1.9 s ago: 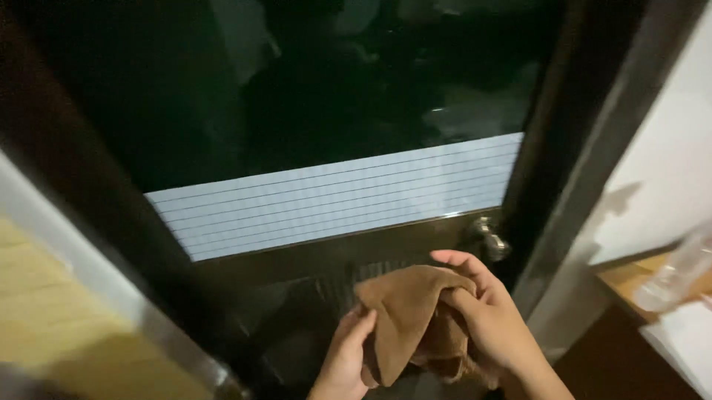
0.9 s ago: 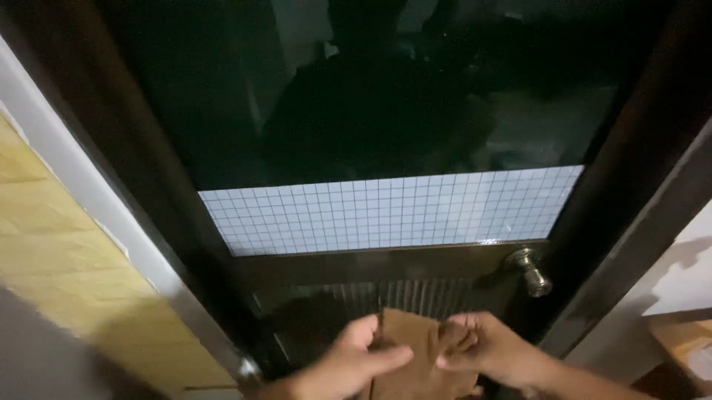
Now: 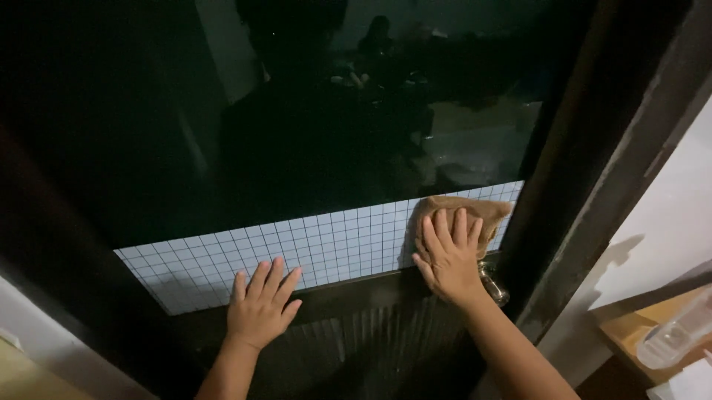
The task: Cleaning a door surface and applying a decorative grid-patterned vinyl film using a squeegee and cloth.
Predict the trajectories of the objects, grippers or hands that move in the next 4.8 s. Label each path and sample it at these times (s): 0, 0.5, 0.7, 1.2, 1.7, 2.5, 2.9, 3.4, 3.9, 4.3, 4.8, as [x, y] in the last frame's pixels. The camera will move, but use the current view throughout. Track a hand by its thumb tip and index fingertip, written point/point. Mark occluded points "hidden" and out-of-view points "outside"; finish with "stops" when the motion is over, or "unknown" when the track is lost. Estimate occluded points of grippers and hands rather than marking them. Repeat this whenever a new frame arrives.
brown cloth: [464, 222] [418, 199] [397, 229] [379, 230] [452, 198] [398, 202] [190, 245] [186, 257] [132, 135] [240, 253] [311, 121]
left hand: [301, 299]/[299, 267] [307, 308]/[296, 268] [371, 301]/[359, 262] [396, 253]/[400, 213] [452, 222]/[484, 190] [405, 227]/[425, 192] [225, 242]/[194, 222] [229, 258]/[191, 232] [203, 152]/[133, 99] [273, 263]/[248, 228] [351, 152]/[331, 98]
right hand: [414, 255]/[427, 217] [370, 236]/[370, 189] [388, 274]/[369, 210] [476, 289]/[494, 281] [475, 291]/[493, 292] [478, 294]/[492, 294] [476, 293]/[493, 294] [474, 292]/[491, 289] [478, 289]/[493, 284] [476, 289]/[496, 289] [476, 291]/[491, 294]

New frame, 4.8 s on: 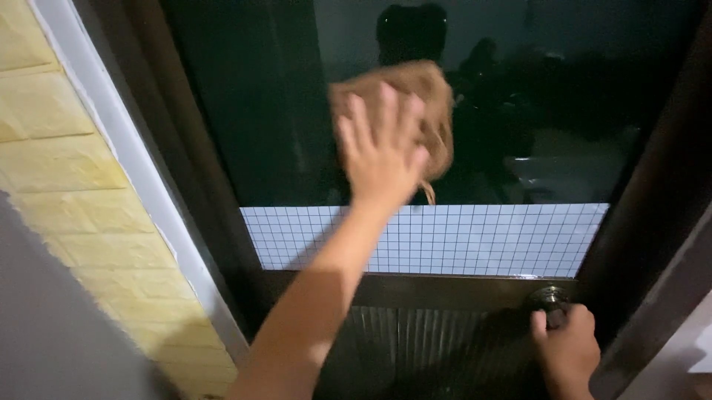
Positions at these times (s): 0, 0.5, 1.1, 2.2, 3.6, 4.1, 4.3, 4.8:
brown cloth: [394, 122] [339, 148] [437, 225] [573, 90] [542, 246] [408, 264] [489, 270] [500, 267]
left hand: [425, 152]/[413, 103] [375, 160]/[347, 121] [434, 247]/[457, 213] [596, 124]/[619, 63] [292, 337]/[294, 323] [303, 338]/[317, 331] [294, 342]/[310, 336] [303, 345]/[317, 337]
right hand: [540, 312]/[558, 320] [539, 311]/[557, 319] [540, 312]/[558, 320] [538, 313]/[556, 320] [520, 257]/[567, 242] [420, 288]/[385, 259] [483, 297]/[465, 264] [476, 272]/[484, 256]

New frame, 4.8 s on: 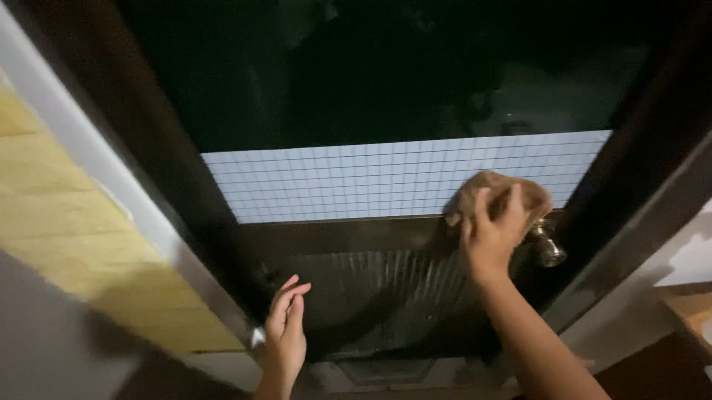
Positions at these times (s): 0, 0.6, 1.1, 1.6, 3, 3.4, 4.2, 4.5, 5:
brown cloth: [498, 202] [288, 179] [278, 208] [249, 155] [418, 170] [514, 167] [584, 166] stops
left hand: [296, 297]/[309, 287] [226, 313]/[243, 300] [220, 315]/[238, 302] [230, 309]/[251, 296] [259, 308]/[279, 296] [280, 298]/[299, 288] [321, 288]/[338, 283] [322, 284]/[337, 280] [330, 278]/[344, 276]
right hand: [473, 209]/[482, 192] [283, 221]/[242, 200] [277, 232]/[245, 216] [249, 185]/[201, 162] [395, 204]/[376, 168] [479, 197]/[484, 154] [537, 184]/[581, 139] [543, 178]/[595, 135] [544, 179]/[596, 136]

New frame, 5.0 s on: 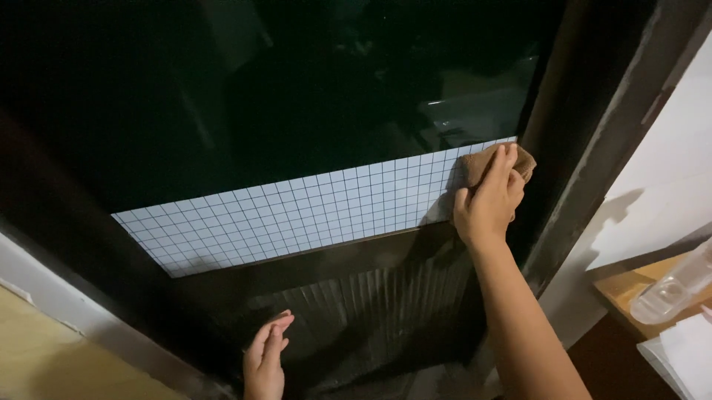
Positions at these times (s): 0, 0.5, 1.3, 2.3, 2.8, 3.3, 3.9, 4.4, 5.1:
brown cloth: [500, 171] [502, 167] [495, 172] [289, 263] [228, 272] [443, 218] [485, 195] [247, 207] [223, 269]
left hand: [275, 324]/[293, 318] [267, 323]/[286, 317] [257, 331]/[276, 325] [230, 354]/[251, 340] [181, 379]/[208, 361] [222, 360]/[245, 346] [219, 358]/[245, 342] [202, 369]/[229, 353] [173, 393]/[204, 371]
right hand: [467, 192]/[504, 147] [471, 189]/[504, 144] [478, 197]/[500, 151] [282, 288]/[247, 269] [218, 312]/[189, 284] [425, 246]/[427, 208] [481, 197]/[494, 177] [231, 225]/[219, 210] [197, 287]/[183, 280]

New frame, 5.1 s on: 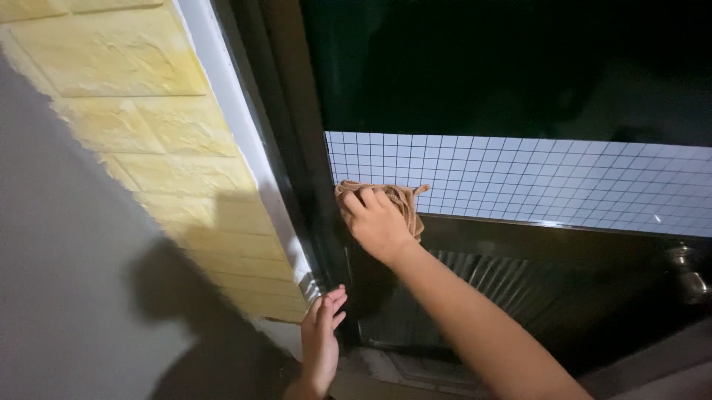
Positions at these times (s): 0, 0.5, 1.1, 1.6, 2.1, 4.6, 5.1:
brown cloth: [382, 207] [419, 275] outside outside [523, 385] outside outside
left hand: [324, 300]/[342, 291] [347, 304]/[365, 296] [496, 358]/[482, 357] [481, 371]/[486, 364] [485, 337]/[489, 339] outside [518, 205]/[551, 181]
right hand: [355, 217]/[346, 206] [412, 248]/[394, 227] [511, 393]/[494, 399] [562, 386]/[535, 387] [528, 335]/[521, 331] outside outside

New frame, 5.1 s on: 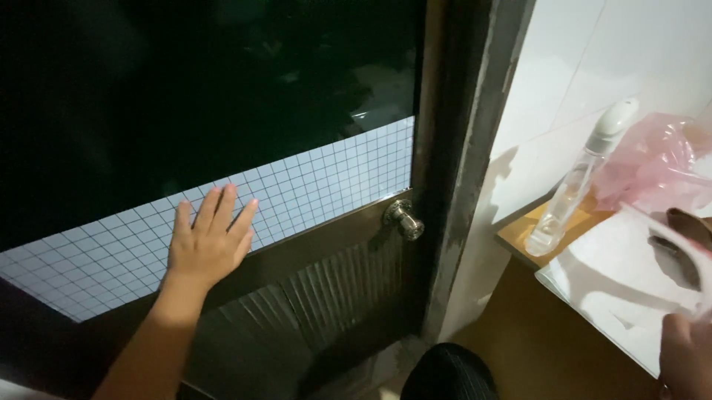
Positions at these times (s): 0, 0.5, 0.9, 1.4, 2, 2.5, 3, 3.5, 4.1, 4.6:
red and white squeegee: [690, 278] [409, 204] [369, 194] [361, 181] [361, 177] [361, 166] [387, 217] [441, 245] [319, 198] [211, 214]
left hand: [250, 230]/[254, 202] [250, 230]/[245, 194] [245, 232]/[241, 195] [244, 232]/[240, 195] [245, 232]/[241, 195] [245, 232]/[241, 195] [248, 227]/[240, 192] [249, 226]/[240, 190] [209, 243]/[158, 213] [190, 249]/[145, 216]
right hand: [682, 323]/[676, 343] [436, 266]/[432, 214] [385, 248]/[385, 199] [370, 238]/[377, 189] [368, 233]/[376, 184] [369, 220]/[376, 171] [390, 270]/[403, 229] [436, 293]/[432, 258] [354, 229]/[356, 213] [240, 221]/[263, 221]

